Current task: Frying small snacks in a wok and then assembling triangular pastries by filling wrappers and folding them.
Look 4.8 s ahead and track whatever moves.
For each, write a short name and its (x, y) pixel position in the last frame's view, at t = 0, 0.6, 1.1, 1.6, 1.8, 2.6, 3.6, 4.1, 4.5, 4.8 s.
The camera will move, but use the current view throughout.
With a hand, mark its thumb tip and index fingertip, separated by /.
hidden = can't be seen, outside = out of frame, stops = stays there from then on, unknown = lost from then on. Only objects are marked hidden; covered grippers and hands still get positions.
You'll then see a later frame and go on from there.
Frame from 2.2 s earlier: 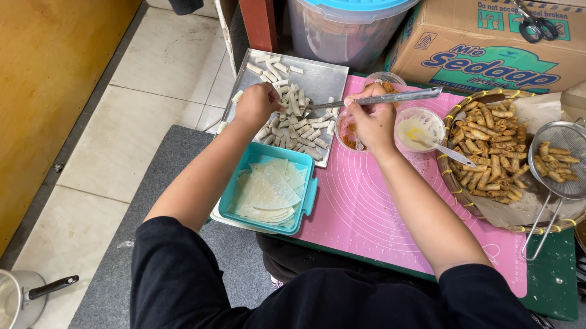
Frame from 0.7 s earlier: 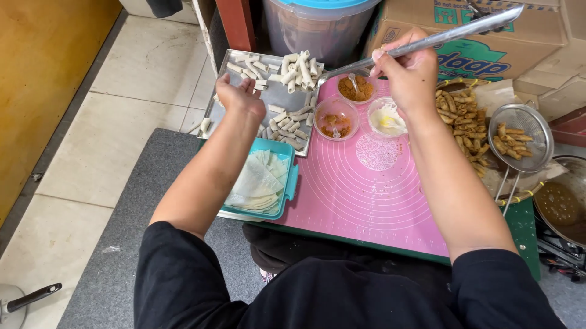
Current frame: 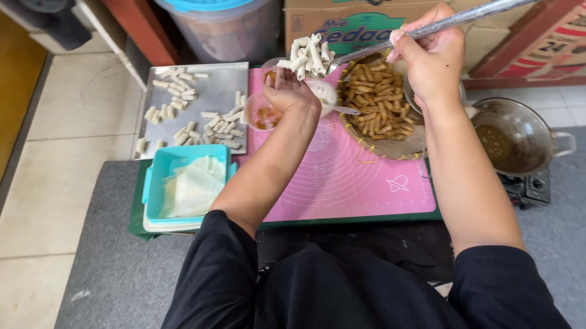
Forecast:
long metal spatula: (412, 35) outside outside (560, 165) (546, 160) (563, 165) outside outside outside outside
bunch of small white rolls: (309, 56) (452, 66) (529, 112) (496, 142) stops
left hand: (271, 80)/(279, 68) (401, 77)/(408, 54) (482, 97)/(485, 72) (463, 96)/(474, 67) (457, 98)/(468, 68) (377, 110)/(386, 78) (425, 150)/(407, 151) (428, 129)/(424, 131) (427, 127)/(422, 128) (410, 132)/(404, 129)
right hand: (394, 33)/(413, 31) outside outside (557, 161)/(560, 166) (543, 161)/(543, 164) (557, 167)/(553, 174) outside outside outside outside

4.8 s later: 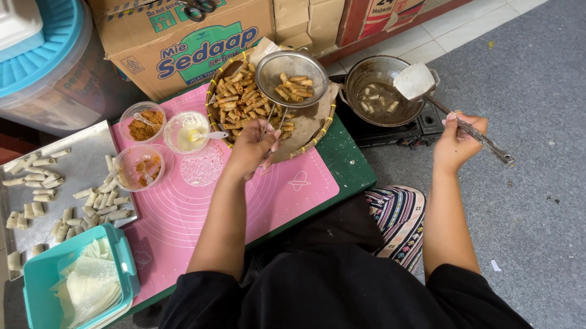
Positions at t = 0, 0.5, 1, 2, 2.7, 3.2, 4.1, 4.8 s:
long metal spatula: (451, 114) (424, 108) (405, 117) (392, 118) (375, 131) (371, 105) (329, 101) (323, 97)
metal mesh strainer: (291, 80) (271, 106) (274, 108) (273, 106) (256, 63) (290, 74) stops
bunch of golden fried rolls: (294, 88) (267, 110) (271, 117) (291, 128) stops
left hand: (278, 133)/(271, 132) (236, 169)/(233, 157) (228, 172)/(227, 158) (210, 166)/(213, 156) (238, 141)/(233, 133) (302, 121)/(296, 119) (287, 159)/(293, 156) (262, 178)/(267, 180)
right hand: (454, 115)/(461, 119) (421, 107)/(432, 111) (396, 111)/(406, 115) (380, 114)/(389, 117) (360, 128)/(367, 134) (364, 102)/(374, 107) (333, 132)/(349, 107) (352, 160)/(362, 140)

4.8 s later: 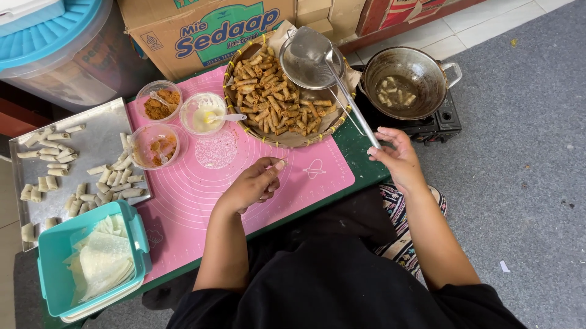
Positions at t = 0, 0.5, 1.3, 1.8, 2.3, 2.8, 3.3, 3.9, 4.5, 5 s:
long metal spatula: (341, 87) (346, 88) (346, 94) (343, 89) (354, 95) stops
small white raw roll: (27, 232) (27, 232) (27, 232) (27, 232) (5, 242) (55, 227) (72, 194) hidden hidden hidden
row of white raw rolls: (38, 187) (38, 187) (38, 187) (38, 187) (38, 187) (38, 187) (38, 187) (31, 197) (65, 194) (82, 185)
left hand: (280, 163)/(284, 167) (272, 169)/(276, 173) (261, 170)/(267, 175) (212, 205)/(213, 175) outside (42, 240)/(34, 231) (69, 207)/(57, 202) (30, 229)/(25, 226) (41, 229)/(31, 225) (26, 170)/(20, 151)
right hand: (370, 151)/(382, 131) (379, 146)/(379, 134) (373, 147)/(379, 136) (327, 136)/(341, 121) (129, 194)/(100, 186) (112, 201)/(105, 202) (93, 200)/(77, 202) (40, 196)/(16, 200) (55, 190)/(49, 199) (59, 150)/(42, 156)

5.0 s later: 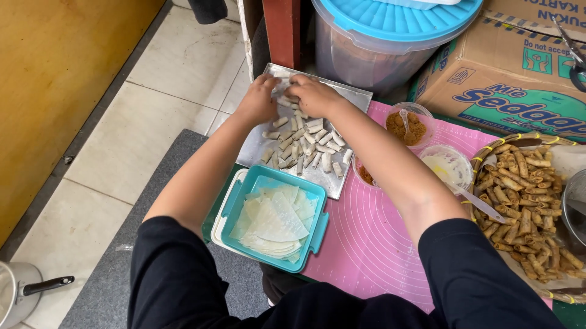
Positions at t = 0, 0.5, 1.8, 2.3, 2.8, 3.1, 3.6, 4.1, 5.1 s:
triangular pastry wrapper: (279, 219) (279, 219) (351, 242) (418, 270) stops
plastic cup full of brown filling: (408, 126) (408, 126) (408, 126) (408, 126) (408, 126) (409, 122) (482, 137) (484, 179) (441, 237)
nearly empty plastic cup of filling: (366, 170) (366, 170) (366, 170) (366, 170) (383, 162) (384, 165) (406, 126) (413, 127) (413, 127)
small clear plastic spoon: (405, 121) (405, 121) (405, 121) (405, 121) (405, 121) (405, 121) (476, 129) (478, 168) (431, 212)
cluster of white raw rolls: (286, 93) (307, 113) (313, 112) stops
left hand: (270, 98)/(278, 81) (278, 116)/(292, 96) (343, 238)/(341, 219) (390, 223)/(374, 207) (373, 183)/(365, 184) (362, 176)/(362, 180) (391, 138)/(392, 144) (396, 131)/(377, 136) (447, 271)/(437, 209)
right hand: (301, 100)/(285, 94) (340, 96)/(319, 97) (361, 224)/(363, 190) (431, 223)/(436, 201) (443, 127)/(444, 125) (433, 121)/(432, 122) (518, 139)/(513, 143) (526, 180)/(523, 176) (443, 219)/(451, 214)

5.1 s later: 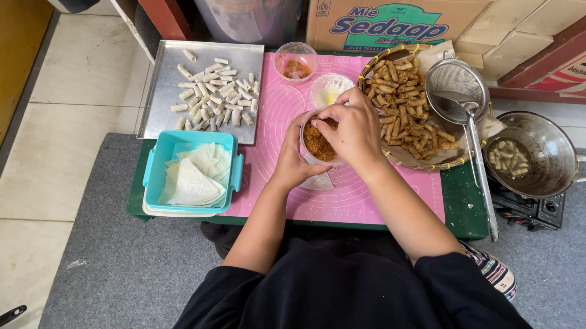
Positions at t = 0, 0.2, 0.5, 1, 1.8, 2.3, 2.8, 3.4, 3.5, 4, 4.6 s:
plastic cup full of brown filling: (323, 139) (323, 140) (318, 135) (309, 129) (292, 124) (282, 108) stops
small clear plastic spoon: (316, 123) (317, 122) (335, 121) (333, 127) (328, 118) (312, 104) (305, 109) (309, 113) (313, 119) (339, 151) (334, 162)
left hand: (336, 166)/(313, 116) (336, 167)/(311, 116) (327, 164)/(299, 114) (320, 156)/(291, 113) (306, 144)/(266, 105) (294, 125)/(258, 100) (300, 132)/(263, 100) (295, 165)/(291, 148) (300, 181)/(303, 163) (310, 176)/(311, 157) (304, 183)/(300, 175)
right hand: (320, 122)/(324, 117) (321, 119)/(323, 118) (339, 119)/(343, 114) (343, 125)/(349, 120) (339, 116)/(347, 117) (326, 103)/(334, 104) (313, 110)/(322, 113) (318, 116)/(328, 119) (326, 120)/(337, 122) (353, 152)/(365, 153) (344, 160)/(348, 157)

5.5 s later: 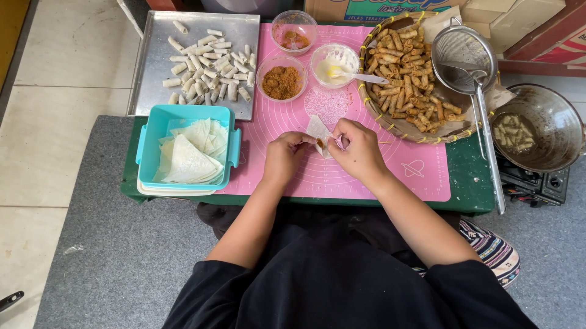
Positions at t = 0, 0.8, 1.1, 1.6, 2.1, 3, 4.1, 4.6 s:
small clear plastic spoon: (330, 142) (325, 141) (321, 151) (324, 147) (291, 90) hidden hidden hidden
pastry brush with yellow tip: (359, 77) (359, 77) (359, 77) (359, 77) (359, 77) (361, 57) (377, 71) (394, 68)
left hand: (306, 147)/(315, 142) (298, 153)/(301, 149) (298, 153)/(300, 149) (296, 152)/(297, 149) (285, 149)/(294, 142) (324, 86)/(331, 89) (319, 77)/(328, 88) (316, 81)/(327, 90)
right hand: (331, 141)/(336, 140) (334, 140)/(333, 146) (335, 151)/(336, 161) (337, 149)/(338, 158) (300, 104)/(294, 91) (360, 56)/(359, 53) (388, 65)/(391, 47) (404, 62)/(407, 45)

